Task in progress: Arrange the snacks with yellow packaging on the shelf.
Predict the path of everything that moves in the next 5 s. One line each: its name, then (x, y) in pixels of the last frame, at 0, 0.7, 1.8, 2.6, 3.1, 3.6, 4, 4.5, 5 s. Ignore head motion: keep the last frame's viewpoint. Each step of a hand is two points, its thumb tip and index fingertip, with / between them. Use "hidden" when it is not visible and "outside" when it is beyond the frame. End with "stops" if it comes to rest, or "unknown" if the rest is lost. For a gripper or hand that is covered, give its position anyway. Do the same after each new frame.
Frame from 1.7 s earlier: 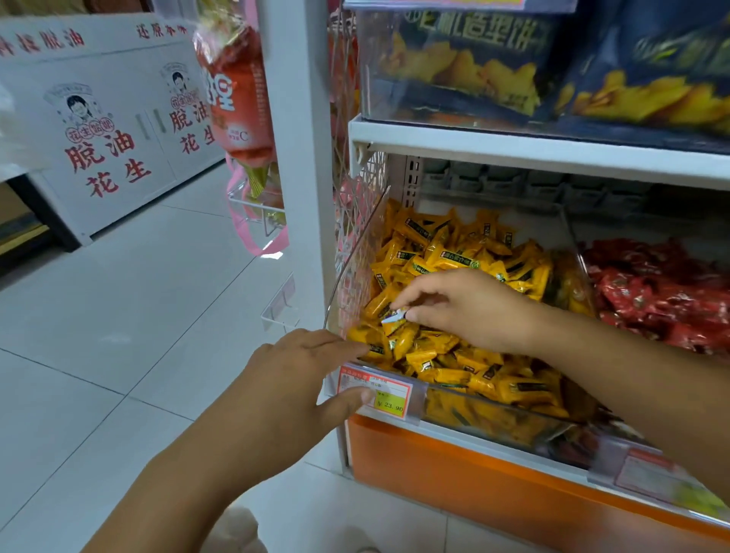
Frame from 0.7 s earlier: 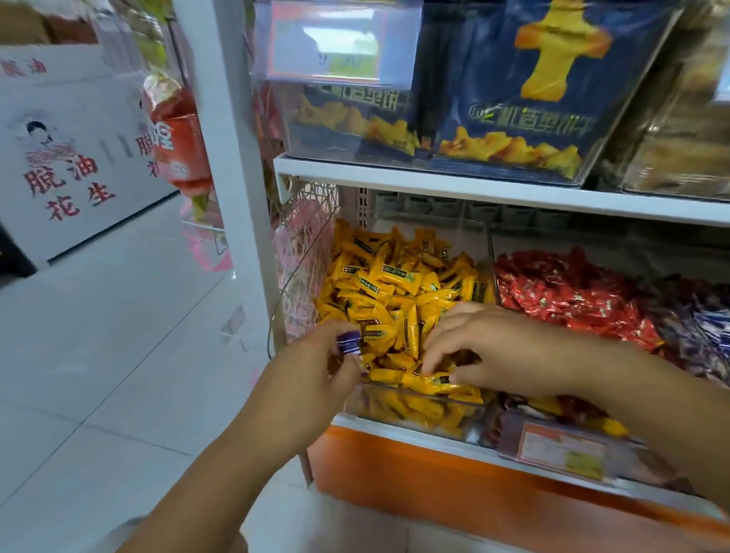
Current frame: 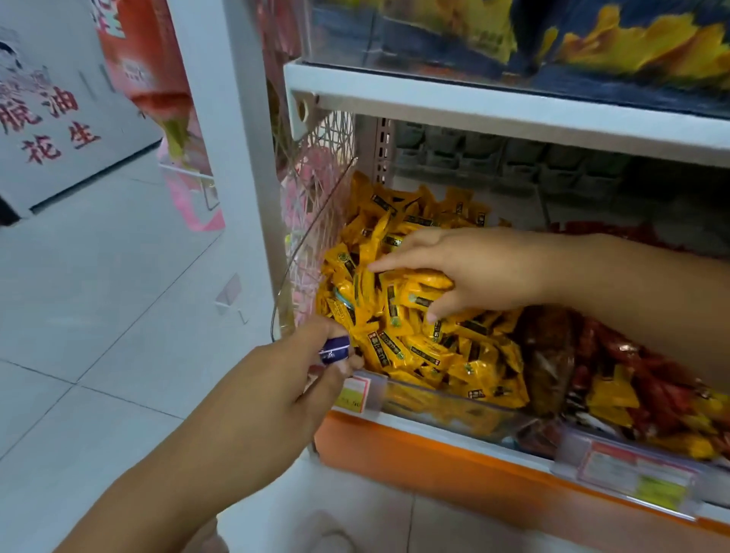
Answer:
blue and white wrapped candy: (334, 349) (331, 353) (333, 348) (339, 347) (348, 344) (341, 347) (340, 347) (325, 325) (341, 312)
left hand: (353, 359)/(359, 354) (347, 363)/(357, 352) (352, 355)/(354, 356) (358, 354)/(362, 345) (366, 353)/(364, 354) (360, 355)/(363, 352) (357, 354)/(360, 352) (337, 331)/(349, 330) (360, 322)/(366, 318)
right hand: (424, 323)/(363, 263) (440, 365)/(405, 344) (474, 388)/(402, 317) (455, 332)/(428, 301) (482, 400)/(412, 307) (450, 409)/(413, 310) (443, 367)/(402, 314) (406, 274)/(388, 236) (364, 288)/(360, 243)

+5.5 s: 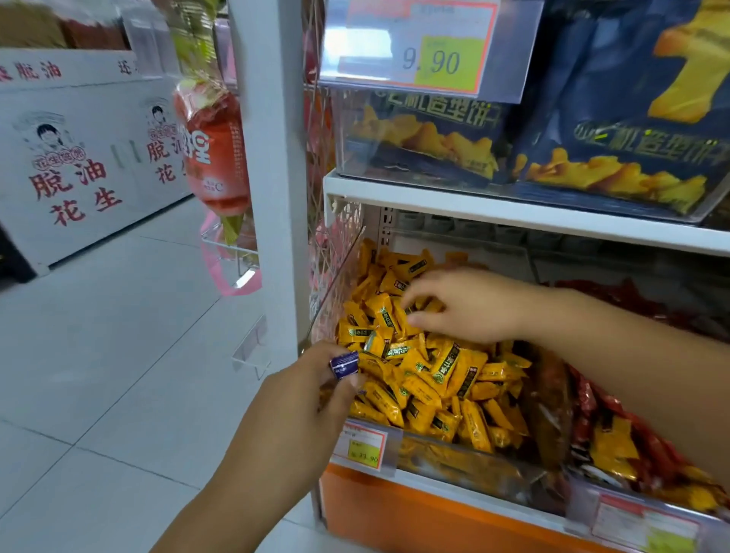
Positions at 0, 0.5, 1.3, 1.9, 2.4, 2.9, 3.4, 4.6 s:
blue and white wrapped candy: (344, 364) (342, 370) (333, 358) (348, 359) (366, 344) (374, 354) (370, 348) (366, 305)
left hand: (360, 370)/(361, 367) (355, 377)/(349, 373) (343, 367)/(349, 359) (358, 368)/(368, 360) (380, 352)/(388, 338) (386, 362)/(392, 351) (383, 356)/(386, 340) (393, 307)/(386, 313)
right hand: (401, 317)/(395, 302) (408, 348)/(388, 338) (383, 346)/(368, 336) (503, 371)/(433, 305) (411, 316)/(377, 265) (472, 369)/(418, 312) (408, 282)/(396, 277) (413, 316)/(401, 308)

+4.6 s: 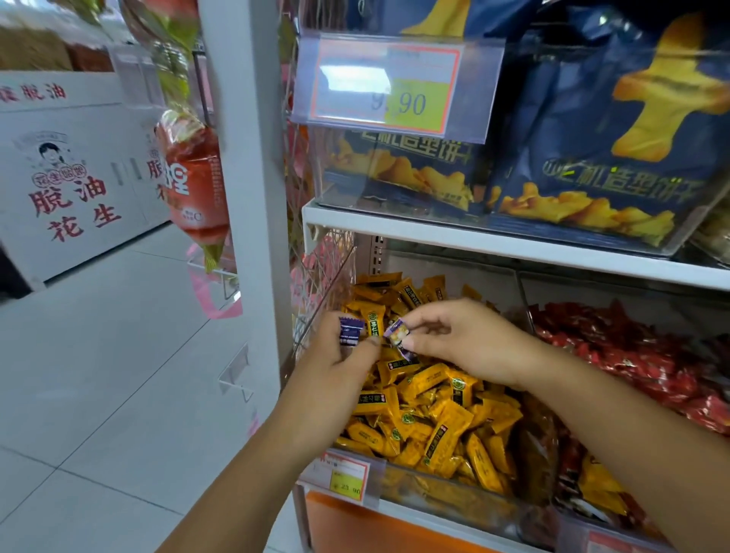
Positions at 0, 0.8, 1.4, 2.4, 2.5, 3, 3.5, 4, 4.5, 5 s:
blue and white wrapped candy: (350, 331) (349, 367) (343, 357) (343, 353) (345, 353) (341, 359) (339, 362) (334, 371) (340, 374) (337, 378)
left hand: (376, 333)/(370, 339) (370, 368)/(356, 383) (368, 358)/(359, 368) (362, 353)/(356, 360) (362, 353)/(356, 361) (359, 356)/(352, 366) (356, 356)/(350, 359) (353, 370)/(348, 379) (357, 372)/(356, 373) (357, 378)/(352, 386)
right hand: (398, 341)/(386, 333) (443, 394)/(408, 348) (429, 360)/(408, 313) (422, 309)/(416, 294) (413, 286)/(417, 273) (441, 360)/(419, 340) (340, 285)/(348, 284) (418, 344)/(405, 339) (327, 323)/(340, 313) (395, 338)/(383, 341)

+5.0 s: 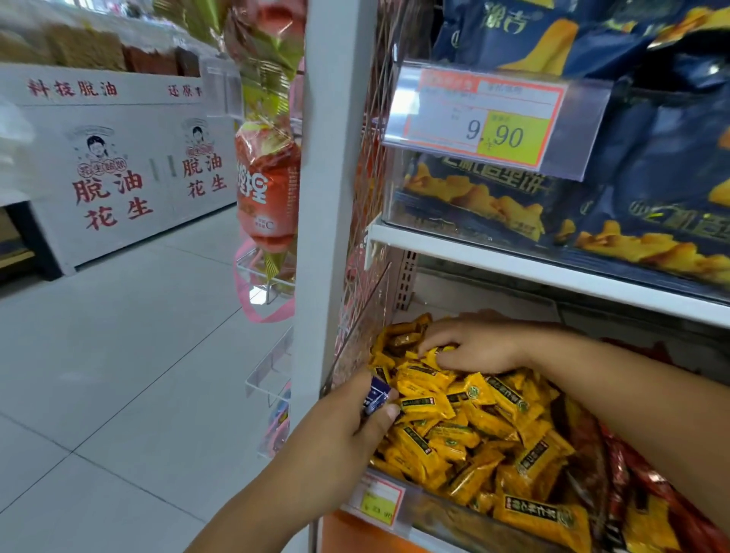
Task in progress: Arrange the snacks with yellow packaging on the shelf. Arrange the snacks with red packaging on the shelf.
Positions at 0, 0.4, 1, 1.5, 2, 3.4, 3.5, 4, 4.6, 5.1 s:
blue and white wrapped candy: (378, 395) (375, 392) (378, 382) (387, 385) (383, 384) outside outside hidden hidden hidden
yellow wrapped candy: (648, 522) (648, 522) (648, 522) (648, 522) (648, 522) (648, 522) (648, 522) (648, 522) (648, 522) (638, 507)
yellow wrapped candy: hidden hidden hidden hidden hidden hidden hidden hidden (722, 508) (697, 516)
left hand: (398, 397)/(392, 405) (397, 394)/(389, 403) (399, 383)/(396, 384) (407, 387)/(402, 388) (405, 388)/(397, 392) outside outside (639, 507)/(594, 393) (658, 546)/(588, 399) outside/(586, 425)
right hand: (428, 358)/(414, 359) (490, 409)/(449, 336) (447, 342)/(430, 308) (475, 381)/(444, 345) (451, 357)/(434, 324) outside outside (676, 536)/(635, 463) (680, 513)/(666, 476) (637, 523)/(626, 490)

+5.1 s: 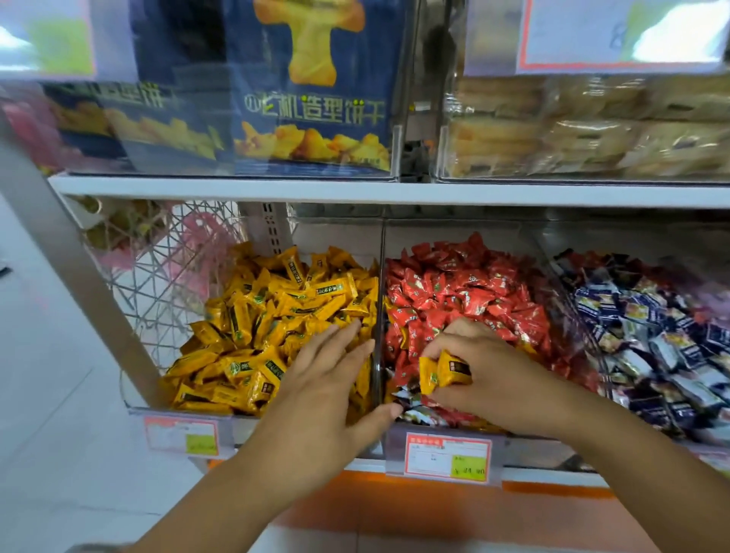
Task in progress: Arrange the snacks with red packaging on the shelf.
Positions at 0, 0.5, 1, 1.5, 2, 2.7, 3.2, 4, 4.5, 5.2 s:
yellow wrapped candy: (431, 375) (439, 303) (328, 291) stops
yellow wrapped candy: (456, 367) (460, 311) (315, 367) stops
yellow wrapped candy: hidden hidden hidden hidden hidden (494, 386) (484, 350) (321, 335) stops
yellow wrapped candy: hidden hidden hidden hidden hidden hidden (486, 388) (474, 362) (275, 308) hidden
yellow wrapped candy: hidden (484, 417) (484, 417) (484, 417) (484, 417) (484, 417) (484, 417) (484, 417) (484, 417) (437, 327)
left hand: (398, 405)/(377, 321) (399, 403)/(376, 360) (399, 406)/(383, 356) (393, 401)/(376, 364) (390, 402)/(374, 359) (391, 406)/(374, 369) stops
right hand: (422, 388)/(413, 365) (420, 324)/(428, 308) (408, 332)/(382, 323) (403, 337)/(386, 293) (413, 338)/(408, 313) (501, 413)/(455, 361) (471, 360)/(459, 349) (471, 372)/(456, 358) (473, 373)/(458, 374) (440, 323)/(425, 308)

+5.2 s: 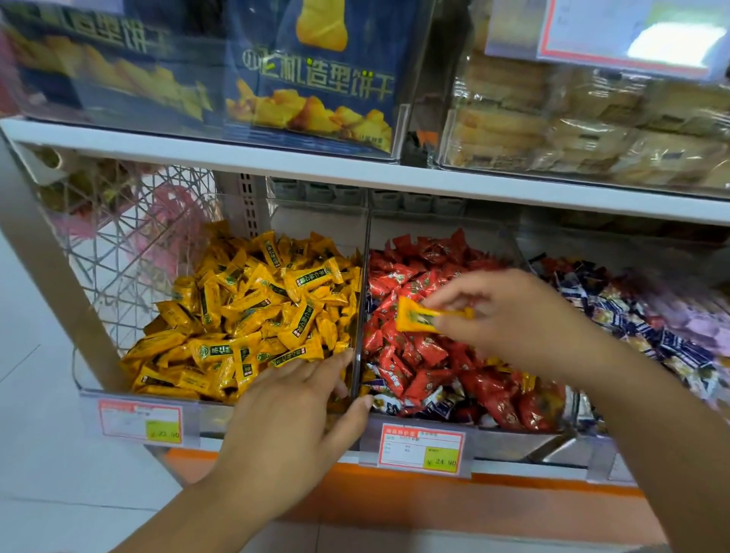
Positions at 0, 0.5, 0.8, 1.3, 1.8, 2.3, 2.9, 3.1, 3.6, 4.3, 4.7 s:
yellow wrapped candy: hidden hidden (447, 310) (416, 312) (421, 317) (426, 322) (286, 276) hidden hidden hidden hidden
yellow wrapped candy: hidden hidden hidden hidden hidden hidden (502, 360) (502, 360) (484, 333) (395, 342) (393, 292)
right hand: (426, 315)/(411, 299) (434, 317)/(419, 276) (435, 315)/(431, 300) (431, 314)/(428, 301) (418, 317)/(420, 312) (414, 327)/(425, 321) (402, 276)/(392, 249) (487, 345)/(465, 340) (480, 326)/(462, 301) (404, 350)/(390, 293) (398, 295)/(404, 291)

